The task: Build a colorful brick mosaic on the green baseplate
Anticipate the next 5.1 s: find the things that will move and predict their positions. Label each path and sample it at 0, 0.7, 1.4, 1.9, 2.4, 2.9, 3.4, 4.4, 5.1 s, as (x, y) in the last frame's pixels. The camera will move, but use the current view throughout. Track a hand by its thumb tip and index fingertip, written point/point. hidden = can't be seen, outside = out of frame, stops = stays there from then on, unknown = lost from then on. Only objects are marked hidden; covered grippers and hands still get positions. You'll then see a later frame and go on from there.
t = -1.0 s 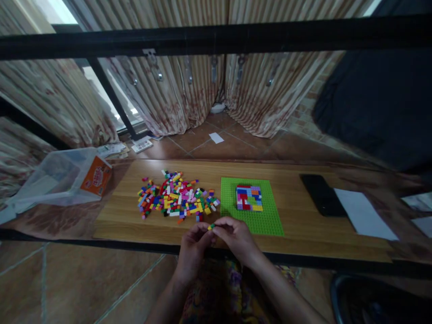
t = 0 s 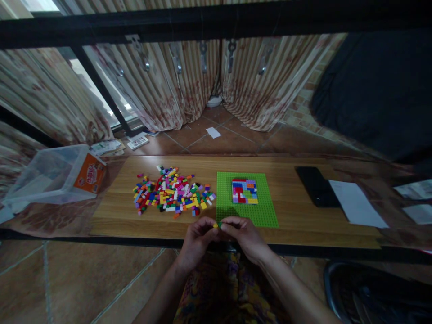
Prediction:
small green brick: (221, 224) (245, 193) (255, 192) (250, 191) hidden hidden hidden hidden hidden
small pale brick: hidden hidden hidden hidden hidden hidden (206, 203) (214, 204) (238, 194)
left hand: (221, 230)/(219, 230) (219, 230)/(215, 231) (212, 224)/(212, 223) (211, 224)/(212, 223) (209, 227)/(210, 226) (188, 220)/(186, 214) (188, 224)/(190, 220) stops
right hand: (220, 225)/(218, 228) (248, 194)/(245, 195) (259, 193)/(255, 194) (253, 194)/(250, 194) (211, 210)/(209, 213) (208, 207)/(204, 210) (209, 205)/(205, 207) (215, 201)/(215, 204) (240, 193)/(237, 194)

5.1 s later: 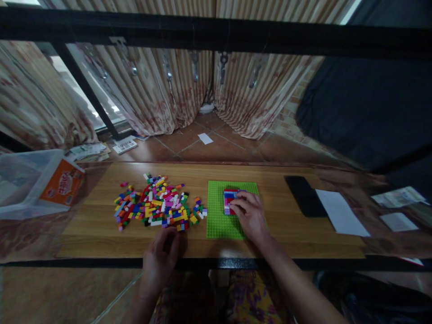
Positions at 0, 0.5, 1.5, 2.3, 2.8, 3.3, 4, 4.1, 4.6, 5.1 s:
small pale brick: (229, 205) (229, 203) (209, 223) (224, 213) (232, 202) (235, 201) (233, 200) (232, 200) hidden hidden
right hand: (232, 204)/(229, 205) (232, 202)/(231, 203) (211, 226)/(206, 226) (226, 215)/(221, 213) (235, 203)/(230, 204) (236, 202)/(234, 202) (235, 199)/(240, 190) (235, 199)/(240, 191) (248, 189)/(246, 183) (233, 195)/(228, 192)

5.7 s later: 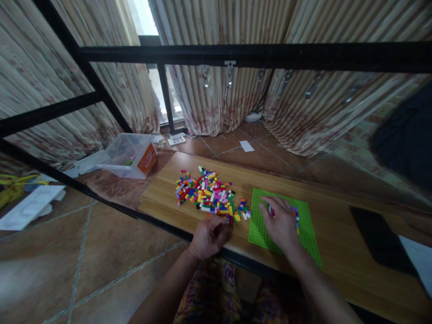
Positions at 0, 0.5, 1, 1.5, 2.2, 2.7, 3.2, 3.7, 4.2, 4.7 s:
yellow rectangular brick: hidden hidden hidden (226, 197) (225, 212) (223, 215) (226, 218) (302, 227) (304, 218) (296, 218)
left hand: (225, 230)/(228, 229) (224, 233)/(228, 232) (225, 233)/(231, 230) (224, 229)/(227, 229) (223, 220)/(224, 223) (221, 218)/(222, 219) (221, 218)/(218, 219) (226, 221)/(225, 220) stops
right hand: (262, 206)/(259, 200) (213, 191)/(210, 189) (207, 193)/(206, 196) (226, 197)/(222, 199) (224, 214)/(221, 220) (223, 218)/(218, 220) (224, 222)/(219, 225) (303, 232)/(297, 227) (307, 224)/(300, 222) (295, 222)/(291, 217)

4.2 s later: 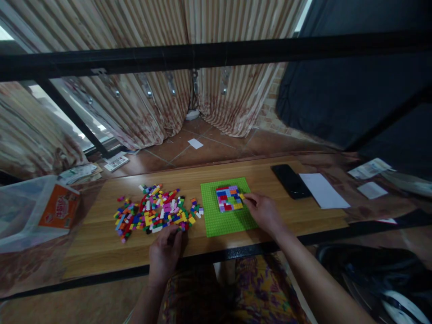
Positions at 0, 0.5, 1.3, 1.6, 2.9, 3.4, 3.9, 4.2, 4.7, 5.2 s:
yellow rectangular brick: (242, 195) (237, 198) (238, 196) (235, 198) stops
right hand: (245, 199)/(241, 199) (237, 201)/(235, 198) (241, 194)/(242, 191) (236, 195)/(239, 193) (236, 200)/(237, 194) (237, 195)/(236, 194) (235, 195)/(235, 194) (254, 193)/(248, 193) (237, 200)/(239, 200) (236, 200)/(238, 201)

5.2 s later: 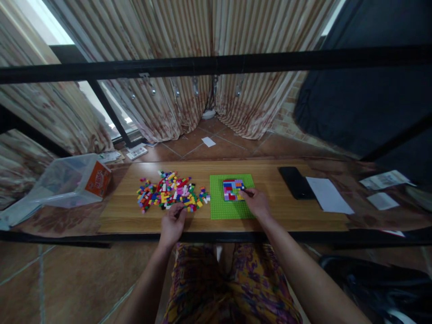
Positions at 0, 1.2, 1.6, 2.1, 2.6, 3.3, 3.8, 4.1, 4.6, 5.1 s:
small dark green brick: hidden hidden hidden hidden hidden hidden hidden (201, 211) (234, 210) (247, 191)
left hand: (186, 210)/(185, 206) (187, 213)/(188, 211) (187, 213)/(187, 209) (188, 211)/(187, 208) (188, 210)/(187, 208) (187, 210)/(187, 208) (187, 211)/(187, 208) (202, 212)/(201, 210) (233, 213)/(233, 211) (211, 217)/(212, 214)
right hand: (240, 191)/(242, 193) (199, 210)/(194, 210) (211, 207)/(206, 208) (250, 191)/(246, 190) (243, 189)/(240, 187) (242, 187)/(243, 185) (243, 186)/(245, 185) (242, 200)/(240, 200) (236, 214)/(233, 213) (249, 190)/(247, 192)

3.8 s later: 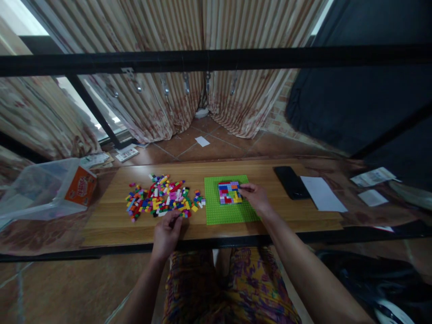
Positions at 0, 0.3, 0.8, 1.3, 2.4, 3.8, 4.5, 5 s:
small dark green brick: hidden (196, 218) (231, 217) (243, 194) (239, 189) hidden hidden hidden
small red brick: hidden hidden hidden hidden hidden (183, 216) (242, 200) (238, 192)
left hand: (181, 218)/(181, 215) (197, 220)/(195, 217) (230, 220)/(230, 217) (207, 224)/(208, 221) (188, 225)/(190, 223) (183, 223)/(185, 216) (183, 220)/(184, 216) (183, 219)/(183, 216)
right hand: (239, 189)/(240, 187) (239, 205)/(237, 204) (232, 222)/(229, 220) (246, 193)/(243, 195) (240, 188)/(240, 194) (185, 215)/(182, 215) (242, 201)/(242, 200) (239, 193)/(238, 194)

